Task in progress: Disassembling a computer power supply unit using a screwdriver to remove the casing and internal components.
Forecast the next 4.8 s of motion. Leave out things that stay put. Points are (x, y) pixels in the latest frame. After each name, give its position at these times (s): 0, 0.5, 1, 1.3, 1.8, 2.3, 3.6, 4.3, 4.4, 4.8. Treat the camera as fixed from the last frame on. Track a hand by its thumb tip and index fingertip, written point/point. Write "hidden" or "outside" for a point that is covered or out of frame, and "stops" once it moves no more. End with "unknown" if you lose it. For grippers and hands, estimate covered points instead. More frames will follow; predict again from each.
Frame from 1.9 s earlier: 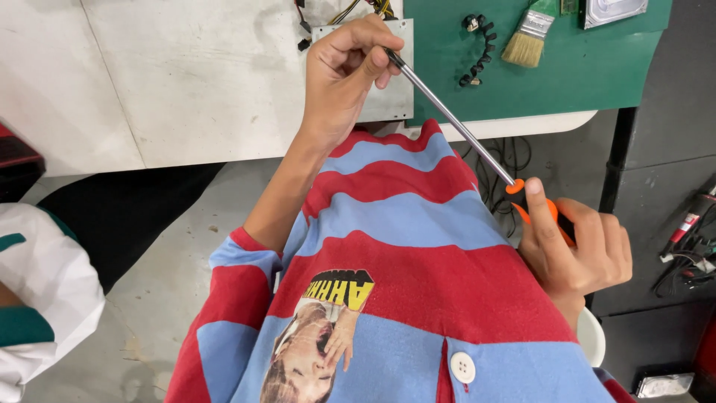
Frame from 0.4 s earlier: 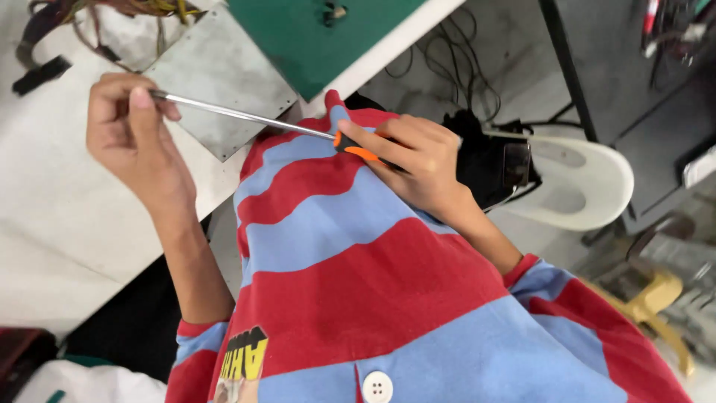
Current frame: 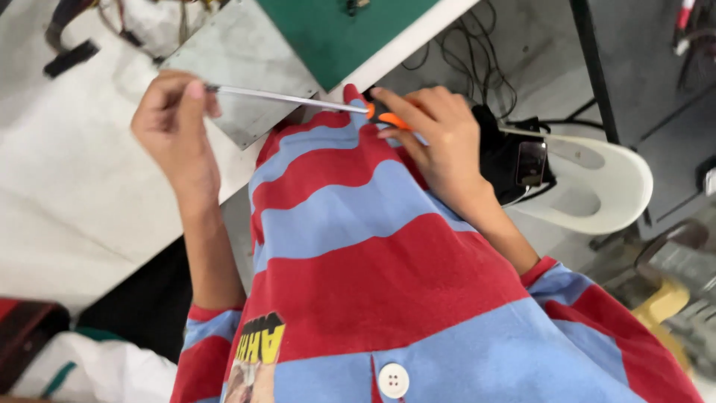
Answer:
orange and black screwdriver: (336, 106) (374, 93) (387, 70) (386, 75) (338, 110) (304, 115) (297, 142) (314, 117) (317, 115) (301, 135)
left hand: (199, 80)/(203, 98) (212, 116)/(178, 62) (258, 105)/(270, 78) (248, 102)/(268, 82) (248, 111)/(272, 80) (262, 106)/(269, 81) (256, 112)/(272, 84) (258, 112)/(273, 82) (259, 112)/(273, 83) (260, 114)/(270, 88)
right hand: (377, 131)/(378, 91) (401, 108)/(393, 82) (427, 58)/(409, 51) (426, 60)/(406, 55) (358, 77)/(339, 80) (325, 96)/(307, 64) (335, 121)/(313, 130) (351, 117)/(343, 85) (356, 126)/(337, 82) (336, 138)/(346, 110)

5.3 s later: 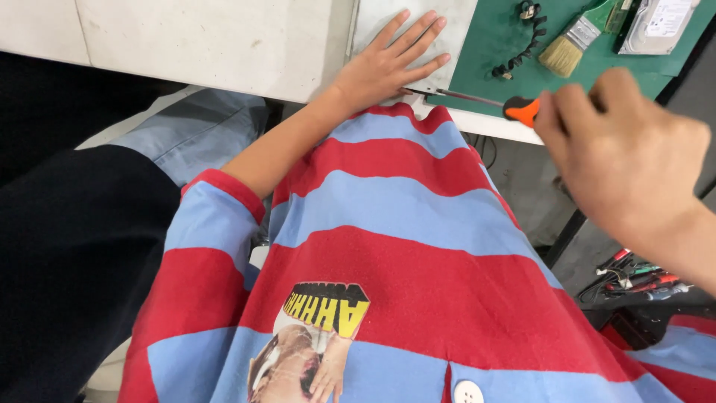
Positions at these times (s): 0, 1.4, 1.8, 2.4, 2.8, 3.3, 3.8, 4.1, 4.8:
orange and black screwdriver: (509, 107) (534, 127) (535, 126) (536, 124) (550, 118) (522, 149) (503, 154) (547, 155) (527, 148)
right hand: (554, 88)/(578, 131) (574, 125)/(592, 109) unknown

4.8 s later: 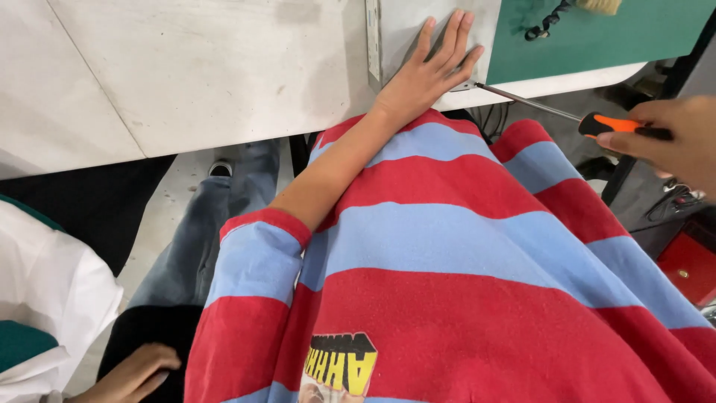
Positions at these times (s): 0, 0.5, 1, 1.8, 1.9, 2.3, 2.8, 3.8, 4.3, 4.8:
orange and black screwdriver: (584, 122) (593, 110) (579, 121) (589, 131) (576, 126) (594, 110) (588, 106) (582, 112) (572, 121) (593, 103)
left hand: (439, 59)/(482, 42) (445, 61)/(482, 43) (441, 61)/(482, 45) (433, 63)/(480, 47) (431, 63)/(477, 47) (435, 63)/(483, 48) (449, 71)/(482, 48) (442, 69)/(478, 47) stops
right hand: (601, 130)/(626, 145) (611, 117)/(650, 155) (600, 141)/(650, 154) (615, 155)/(661, 147) (628, 147)/(659, 126) (616, 142)/(658, 121) (602, 128)/(643, 120) (599, 138)/(631, 132) (659, 131)/(627, 140) (608, 117)/(657, 81)

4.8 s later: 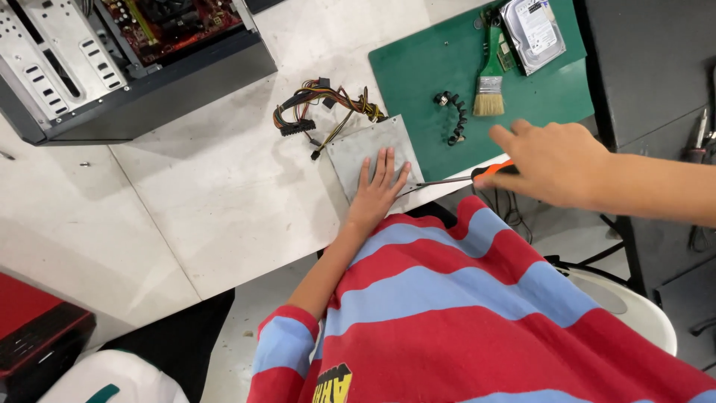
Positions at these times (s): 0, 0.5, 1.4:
left hand: (390, 181)/(408, 163) (393, 183)/(409, 163) (403, 192)/(413, 163)
right hand: (483, 183)/(507, 153) (477, 184)/(500, 150) (449, 181)/(446, 175)

